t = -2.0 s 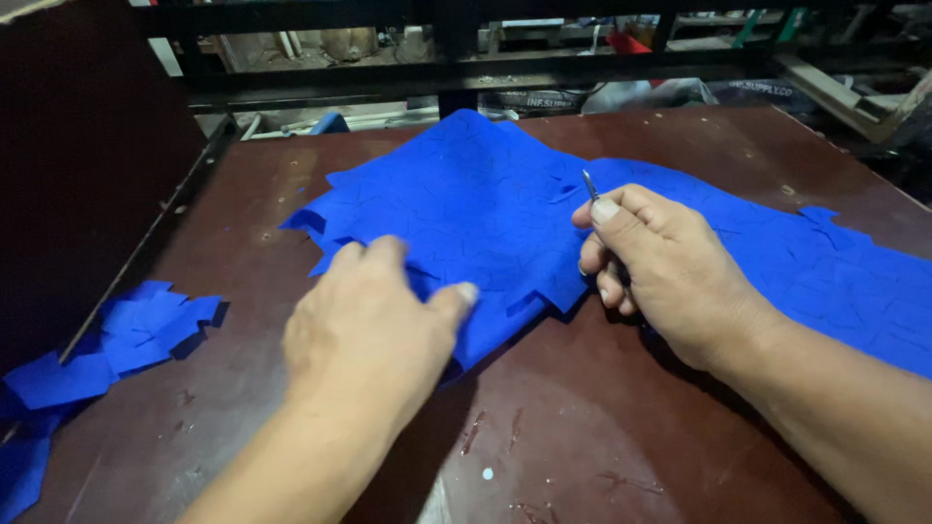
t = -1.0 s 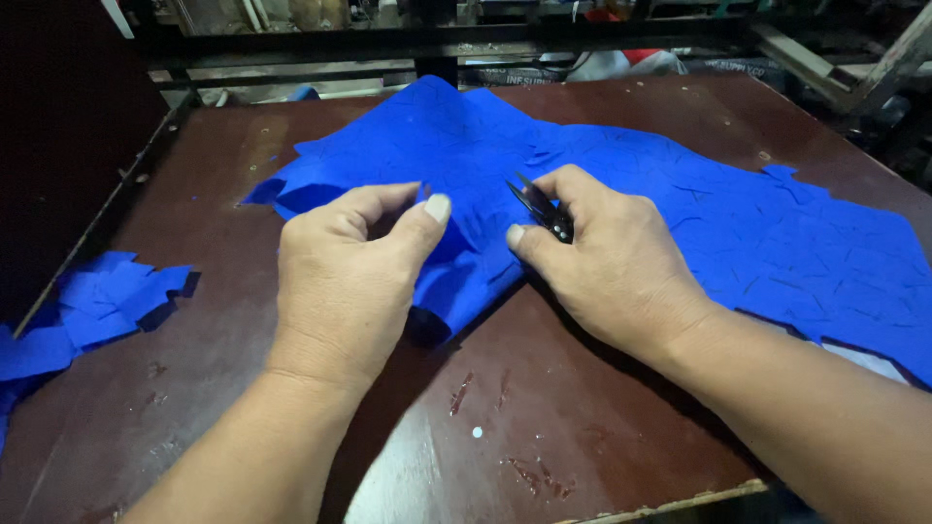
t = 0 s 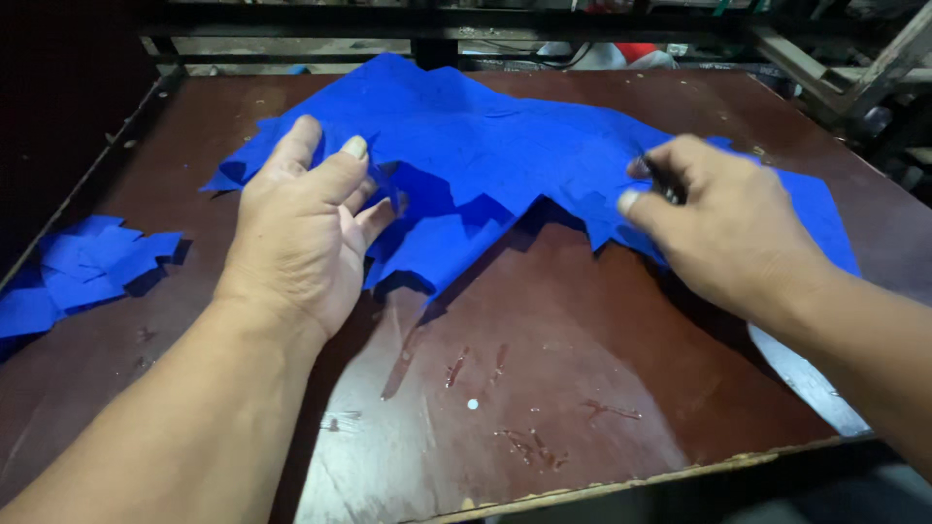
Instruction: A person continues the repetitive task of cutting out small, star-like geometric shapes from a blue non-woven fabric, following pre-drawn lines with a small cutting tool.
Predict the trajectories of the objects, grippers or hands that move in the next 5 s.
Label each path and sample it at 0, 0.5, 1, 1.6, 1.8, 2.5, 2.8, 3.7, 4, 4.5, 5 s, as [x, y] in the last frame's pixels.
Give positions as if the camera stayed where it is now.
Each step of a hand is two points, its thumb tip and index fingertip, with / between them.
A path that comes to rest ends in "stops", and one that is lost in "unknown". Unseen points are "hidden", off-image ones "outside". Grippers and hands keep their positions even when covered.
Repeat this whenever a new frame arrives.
large blue fabric sheet: [532, 157] [575, 147] [574, 150] [570, 153] [569, 150] [535, 156] [513, 157] [533, 164] [542, 149] [534, 148] [537, 142]
black thread snips: [663, 178] [671, 186] [667, 189] [661, 191] [661, 189] [669, 180] [663, 186] [646, 176] [600, 267] [590, 262] [590, 268]
left hand: [362, 143]/[315, 113] [321, 102]/[361, 110] [478, 146]/[455, 189] [468, 193]/[436, 183] [470, 194]/[445, 186] [429, 173]/[396, 187] [405, 175]/[395, 173] [486, 185]/[481, 178] [493, 183]/[493, 180] [487, 167]/[484, 162] [484, 164]/[487, 163]
right hand: [630, 199]/[635, 174] [643, 204]/[648, 193] [643, 209]/[653, 193] [639, 208]/[652, 198] [638, 212]/[654, 195] [640, 191]/[650, 182] [630, 200]/[648, 181] [636, 194]/[623, 182] [580, 204]/[538, 239] [575, 190]/[532, 236] [566, 199]/[523, 241]

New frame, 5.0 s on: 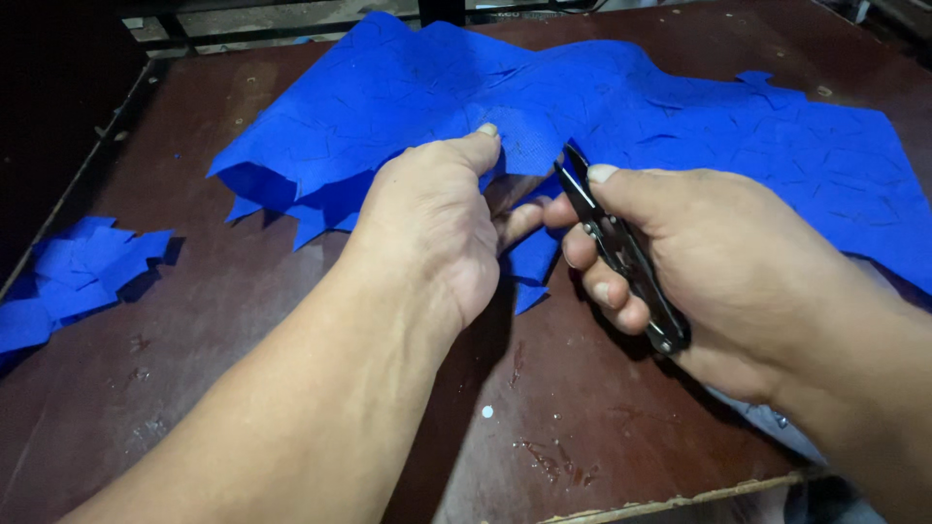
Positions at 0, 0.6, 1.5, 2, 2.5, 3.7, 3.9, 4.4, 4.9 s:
large blue fabric sheet: [553, 102] [540, 106] [541, 107] [540, 104] [538, 105] [526, 102] [523, 105] stops
black thread snips: [619, 247] [606, 233] [605, 233] [605, 232] [602, 233] [592, 227] [590, 226] [584, 219] [601, 251]
left hand: [492, 132]/[495, 130] [508, 146]/[512, 153] [509, 146]/[504, 153] [511, 147]/[509, 150] [511, 133]/[495, 166] [507, 142]/[504, 156] [500, 141]/[504, 148] [501, 141]/[495, 156] [498, 141]/[505, 161]
right hand: [590, 168]/[540, 220] [586, 162]/[556, 197] [583, 163]/[557, 196] [582, 165]/[556, 194] [579, 167]/[553, 199] [565, 160]/[572, 195] [567, 146]/[560, 196] [556, 148]/[558, 182] [565, 172]/[544, 222]

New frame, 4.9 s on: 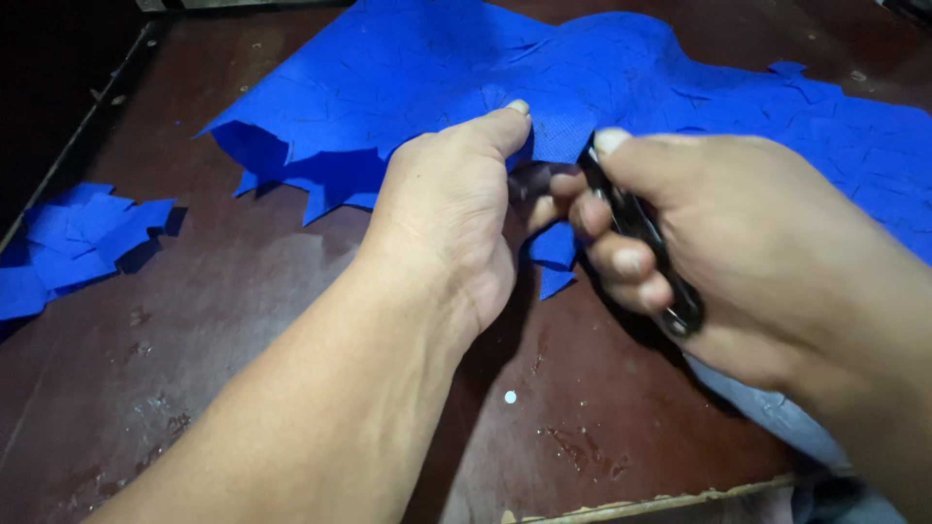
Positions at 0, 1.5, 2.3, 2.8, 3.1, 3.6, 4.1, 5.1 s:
large blue fabric sheet: [553, 73] [509, 66] [504, 63] [504, 67] [506, 68] [499, 67] stops
black thread snips: [636, 230] [660, 121] [651, 121] [653, 122] [653, 121] [650, 114] [647, 113] [694, 111]
left hand: [529, 110]/[537, 130] [534, 136]/[536, 116] [534, 128]/[550, 115] [534, 119]/[551, 109] [533, 121]/[550, 106] [535, 122]/[531, 107] [543, 127]/[540, 104] [547, 123]/[576, 103]
right hand: [600, 144]/[576, 197] [604, 86]/[587, 164] [587, 88]/[600, 153] [587, 80]/[607, 152] [586, 84]/[625, 154] [576, 72]/[634, 145] [571, 77]/[618, 144] [626, 62]/[601, 153]

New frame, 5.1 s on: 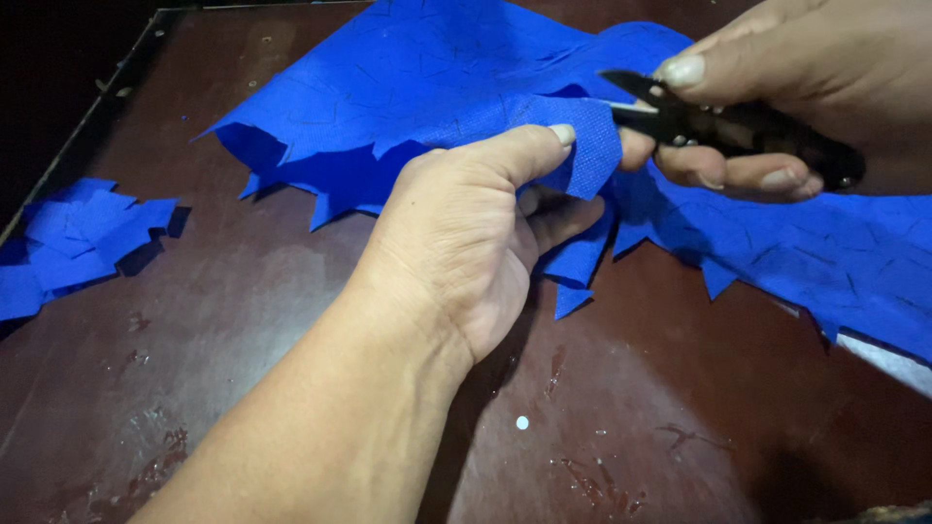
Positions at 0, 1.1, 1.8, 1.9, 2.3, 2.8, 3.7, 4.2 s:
large blue fabric sheet: [524, 73] [565, 74] [593, 73] [601, 75] [607, 74] [639, 70] [686, 85] [685, 86]
black thread snips: [728, 128] [762, 144] [846, 237] [783, 248] [745, 244] [787, 260] [813, 243] [805, 248]
left hand: [575, 137]/[606, 118] [525, 71]/[564, 95] [636, 53]/[690, 100] [637, 54]/[715, 135] [653, 58]/[727, 142] [692, 40]/[768, 140] [762, 63]/[820, 173] [771, 65]/[825, 179]
right hand: [659, 74]/[626, 167] [774, 50]/[706, 98] [875, 121]/[779, 147] [778, 161]/[709, 178] [737, 155]/[719, 204] [765, 172]/[775, 238] [806, 153]/[815, 207] [794, 153]/[807, 207]

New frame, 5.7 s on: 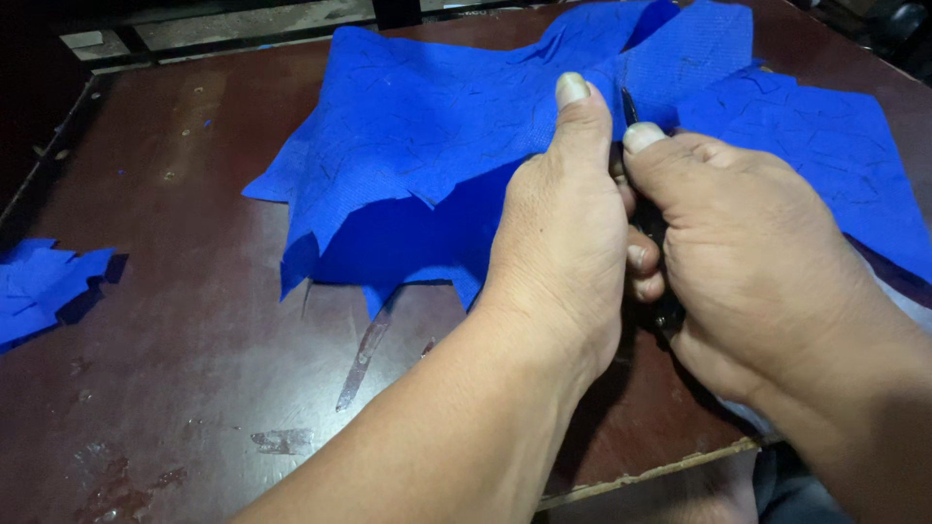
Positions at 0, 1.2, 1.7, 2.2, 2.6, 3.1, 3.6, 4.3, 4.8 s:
large blue fabric sheet: [524, 105] [527, 107] [536, 106] [538, 107] [531, 103] [514, 104] [483, 105] [419, 87] [419, 87]
black thread snips: [647, 213] [652, 200] [656, 197] [659, 188] [648, 179] [641, 186] [647, 220] [621, 102] [621, 217]
blue fabric cutout piece: hidden hidden hidden hidden hidden hidden [690, 89] [648, 36] [585, 92]
jagged blue fabric scrap: hidden hidden hidden hidden hidden hidden hidden [522, 413] [479, 419]
left hand: [582, 76]/[665, 176] [601, 88]/[678, 195] [617, 86]/[687, 206] [624, 88]/[696, 198] [604, 79]/[687, 126] [583, 83]/[645, 207] [522, 86]/[603, 172] [540, 65]/[637, 149] [557, 125]/[539, 149]
right hand: [628, 128]/[631, 188] [635, 118]/[634, 171] [631, 118]/[641, 165] [638, 98]/[654, 144] [656, 121]/[654, 162] [702, 149]/[669, 184] [693, 144]/[627, 183] [631, 115]/[575, 151] [565, 152]/[564, 230]

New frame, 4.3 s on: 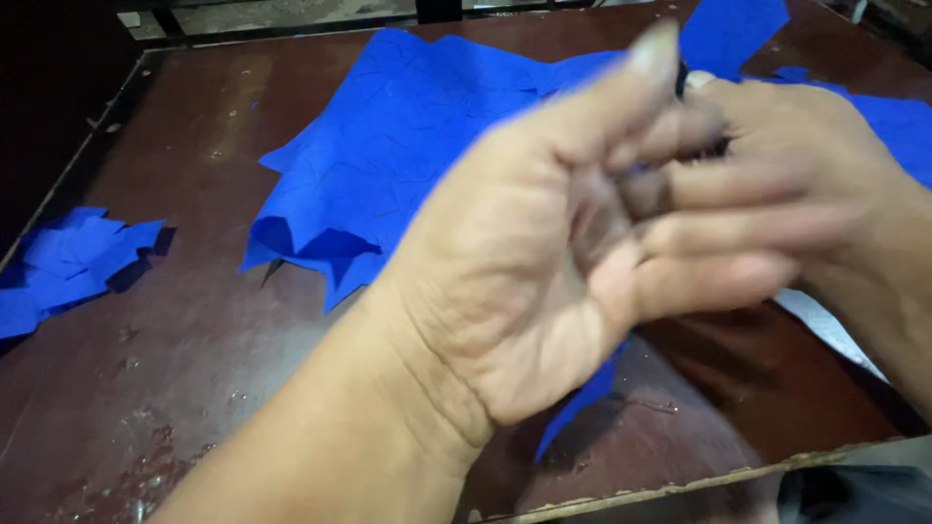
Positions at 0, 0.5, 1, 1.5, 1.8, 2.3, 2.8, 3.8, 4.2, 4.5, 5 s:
black thread snips: [690, 99] [686, 215] [712, 175] [658, 100] [707, 129] [701, 132] [688, 136] [674, 182] [658, 201] [663, 198] [669, 198]
blue fabric cutout piece: [728, 32] [658, 86] [588, 127] [595, 149] [617, 120] [598, 137] [591, 130] [570, 128] [568, 116] [566, 109] [568, 118]
jagged blue fabric scrap: [577, 403] [531, 407] stops
left hand: [661, 43]/[743, 138] [622, 118]/[598, 142] [568, 144]/[571, 124] [585, 149]/[586, 121] [610, 114]/[577, 132] [584, 160]/[583, 137] [589, 164]/[588, 137] [549, 92]/[545, 109] [550, 85]/[544, 114] [550, 80]/[541, 112] [546, 97]/[539, 101]
right hand: [701, 112]/[634, 147] [632, 145]/[624, 225] [650, 139]/[665, 140] [609, 153]/[610, 127] [638, 117]/[666, 90] [642, 93]/[649, 95] [630, 97]/[638, 101] [660, 105]/[611, 140] [630, 128]/[596, 174] [640, 123]/[601, 165] [650, 126]/[602, 156]

